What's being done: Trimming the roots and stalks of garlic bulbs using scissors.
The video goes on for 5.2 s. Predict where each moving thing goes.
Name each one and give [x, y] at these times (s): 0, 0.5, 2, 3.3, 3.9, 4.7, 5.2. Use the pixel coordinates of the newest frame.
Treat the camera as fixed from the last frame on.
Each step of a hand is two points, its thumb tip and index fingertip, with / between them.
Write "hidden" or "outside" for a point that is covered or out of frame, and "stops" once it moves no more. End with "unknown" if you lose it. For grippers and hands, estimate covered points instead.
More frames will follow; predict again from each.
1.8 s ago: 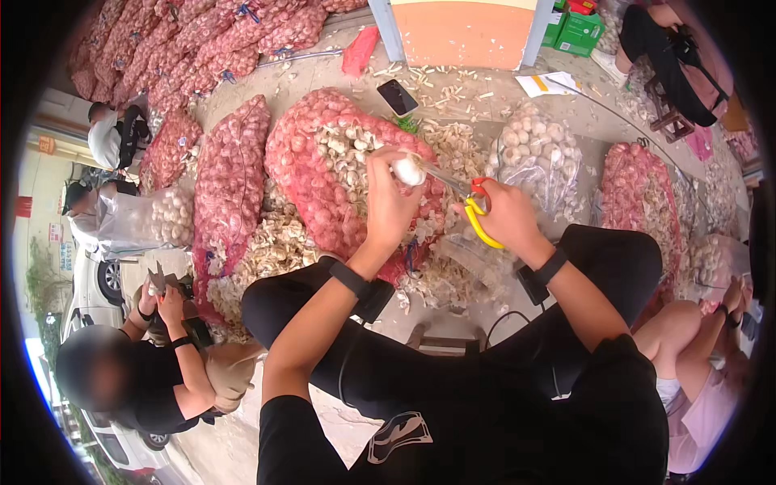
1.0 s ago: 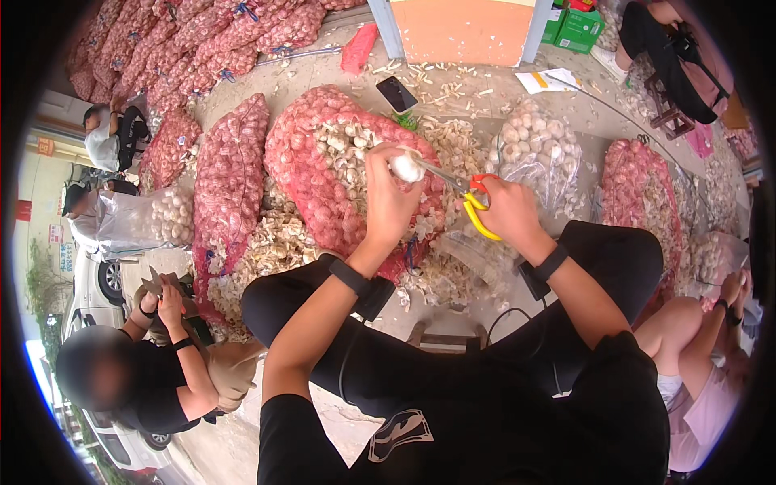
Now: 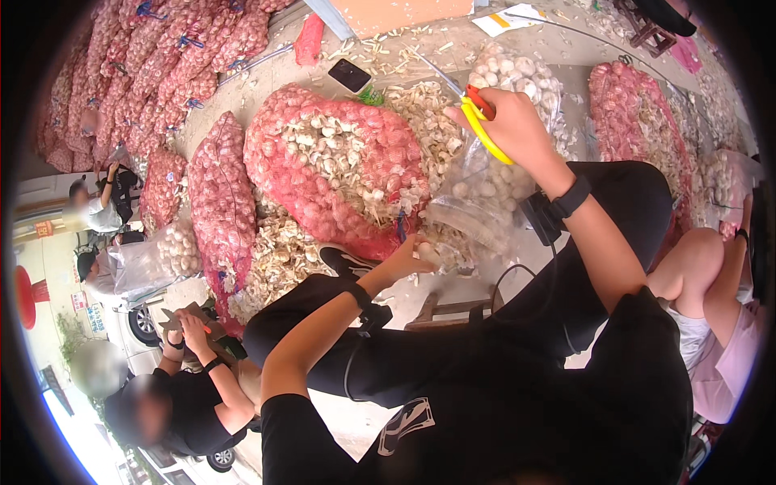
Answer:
yellow and red handled scissors: [469, 107] [454, 116] [456, 160] [342, 124] [361, 101] [445, 161] [442, 183]
white garlic bulb: [426, 252] [483, 223] hidden hidden hidden hidden hidden
white garlic bulb: hidden hidden hidden hidden [274, 161] [336, 184] [354, 169]
clear plastic bag of garlic: [500, 164] [509, 140] [480, 128] stops
left hand: [432, 270]/[426, 243] [496, 224]/[484, 221] [406, 224]/[409, 216] [256, 157]/[247, 156] [282, 163]/[257, 146] [302, 157]/[357, 166] [317, 147]/[359, 153]
right hand: [449, 113]/[484, 118] [443, 129]/[473, 125] [451, 168]/[445, 149] [338, 122]/[333, 114] [378, 103]/[359, 85] [445, 197]/[440, 178] [436, 217]/[433, 158]

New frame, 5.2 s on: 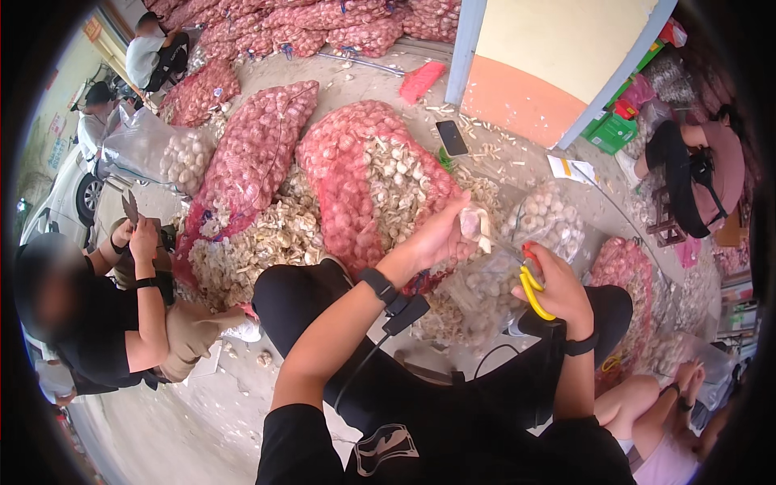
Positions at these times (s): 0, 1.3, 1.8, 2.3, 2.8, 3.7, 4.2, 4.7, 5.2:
yellow and red handled scissors: [527, 270] [473, 297] [512, 244] [503, 218] [502, 220] [487, 226] [495, 224] [489, 232] [498, 227]
white garlic bulb: [473, 223] [457, 265] [471, 235] [468, 222] [475, 224] [457, 230] [471, 245] [467, 242] [469, 253]
left hand: [459, 188]/[483, 214] [453, 243]/[463, 264] [477, 232]/[476, 231] [450, 211]/[454, 211] [463, 216]/[458, 219] [464, 232]/[462, 228] [470, 229]/[468, 242] [457, 227]/[459, 248] [461, 230]/[466, 257]
right hand: [512, 291]/[528, 251] [464, 301]/[474, 304] [486, 252]/[494, 253] [476, 221]/[481, 222] [488, 217]/[489, 217] [471, 231]/[477, 230] [476, 226]/[486, 225] [469, 237]/[478, 229] [476, 233]/[485, 229]

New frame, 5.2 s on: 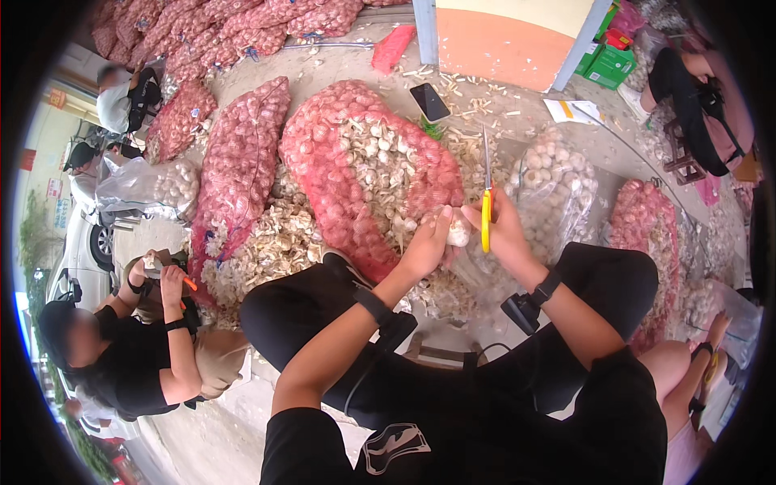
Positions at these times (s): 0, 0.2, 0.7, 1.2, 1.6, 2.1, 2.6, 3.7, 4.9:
yellow and red handled scissors: [487, 198] [481, 202] [498, 191] [485, 201] [482, 205] [483, 208] [484, 214] [494, 202] [500, 197]
white garlic bulb: [458, 232] [450, 226] [465, 199] [462, 211] [463, 213] [457, 221] [462, 216] [463, 215] [464, 210]
left hand: [444, 208]/[458, 236] [433, 202]/[450, 230] [453, 212]/[449, 191] [449, 219]/[452, 195] [443, 217]/[447, 202] [431, 210]/[429, 203] [451, 203]/[461, 204] [451, 205]/[463, 196] [453, 211]/[447, 187]
right hand: [463, 208]/[473, 202] [455, 215]/[467, 203] [469, 206]/[479, 193] [460, 220]/[470, 197] [458, 222]/[470, 203] [459, 229]/[468, 208] [461, 221]/[474, 201] [477, 197]/[489, 188] [471, 207]/[481, 206]

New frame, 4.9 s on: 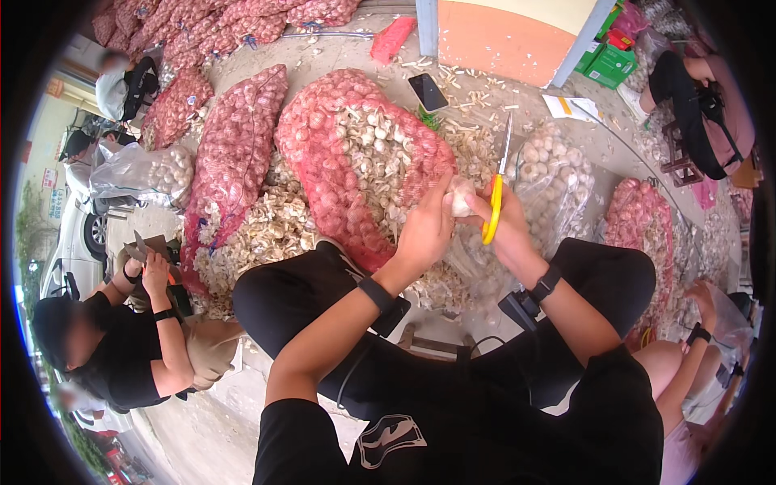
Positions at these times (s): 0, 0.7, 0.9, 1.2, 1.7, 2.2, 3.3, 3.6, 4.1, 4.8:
yellow and red handled scissors: [498, 186] [500, 185] [496, 186] [489, 201] [504, 177] [509, 183] [522, 166] [552, 162] [560, 156] [480, 206]
white garlic bulb: [461, 198] [462, 200] [461, 204] [465, 202] [468, 192] [474, 190] [444, 201] [440, 225] hidden hidden
clear plastic bag of garlic: [546, 192] [546, 192] [546, 192] [546, 192] [546, 192] [546, 192] [535, 202] [531, 223] [550, 225] [529, 184]
left hand: [450, 198]/[444, 174] [442, 185]/[443, 190] [442, 188]/[445, 198] [447, 177]/[460, 187] [451, 193]/[455, 186] [461, 207]/[457, 169] [434, 178]/[455, 181] [449, 227]/[447, 219] [477, 267]/[475, 267] [472, 268]/[469, 260]
right hand: [469, 194]/[478, 194] [470, 197]/[480, 193] [466, 204]/[476, 189] [464, 211]/[475, 179] [471, 199]/[480, 183] [487, 183]/[488, 186] [501, 173]/[503, 170] [540, 155]/[531, 169] [554, 160]/[556, 175] [471, 216]/[486, 211]

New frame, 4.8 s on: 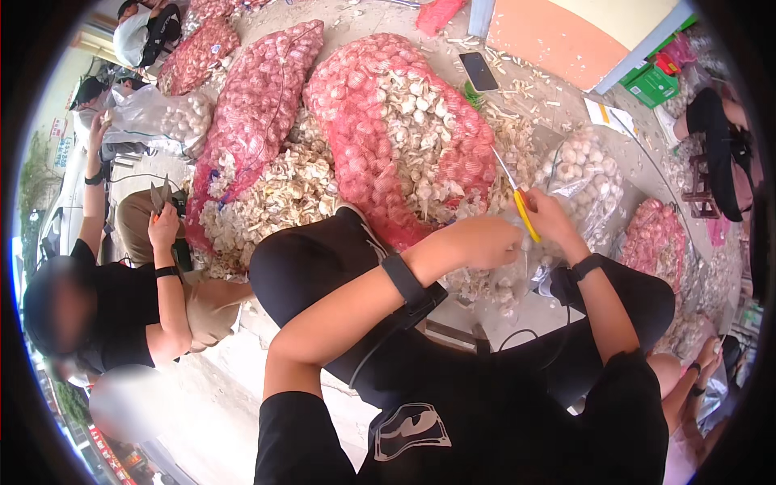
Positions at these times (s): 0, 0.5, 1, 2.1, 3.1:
yellow and red handled scissors: [519, 199] [461, 144] [424, 165] [507, 167] [528, 221]
left hand: [513, 262]/[508, 253] [503, 244]/[503, 226] [492, 235]/[498, 209] [459, 144]/[445, 110] [501, 177]/[488, 150]
right hand: [510, 207]/[524, 204] [449, 147]/[455, 155] [406, 159]/[425, 172] [493, 176]/[498, 172] [518, 241]/[538, 218]

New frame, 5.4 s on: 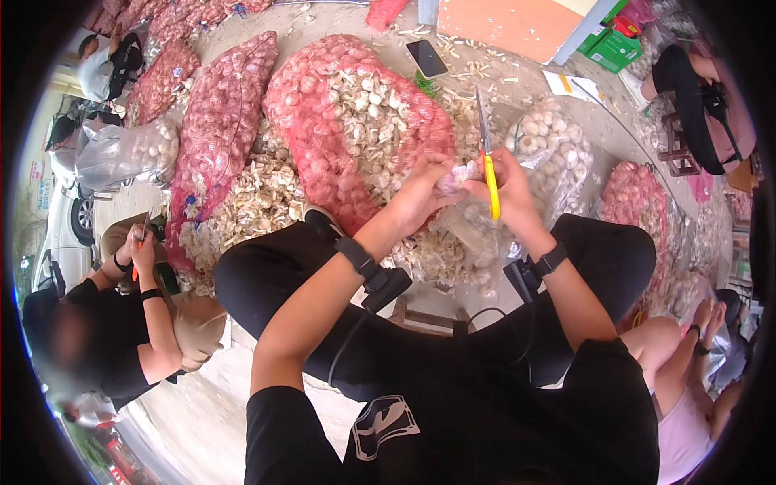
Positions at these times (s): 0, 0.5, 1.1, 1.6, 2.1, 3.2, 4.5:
yellow and red handled scissors: [489, 164] [472, 185] [484, 167] [487, 165] [479, 164] [493, 159] [503, 156]
left hand: [444, 162]/[448, 158] [435, 160]/[436, 153] [449, 188]/[450, 146] [466, 182]/[461, 156] [461, 175]/[455, 159] [468, 195]/[462, 157] [468, 186]/[454, 154]
right hand: [464, 184]/[477, 161] [458, 208]/[465, 178] [459, 182]/[465, 168] [468, 188]/[476, 167] [467, 182]/[476, 164] [475, 168]/[483, 158] [485, 173]/[495, 158]

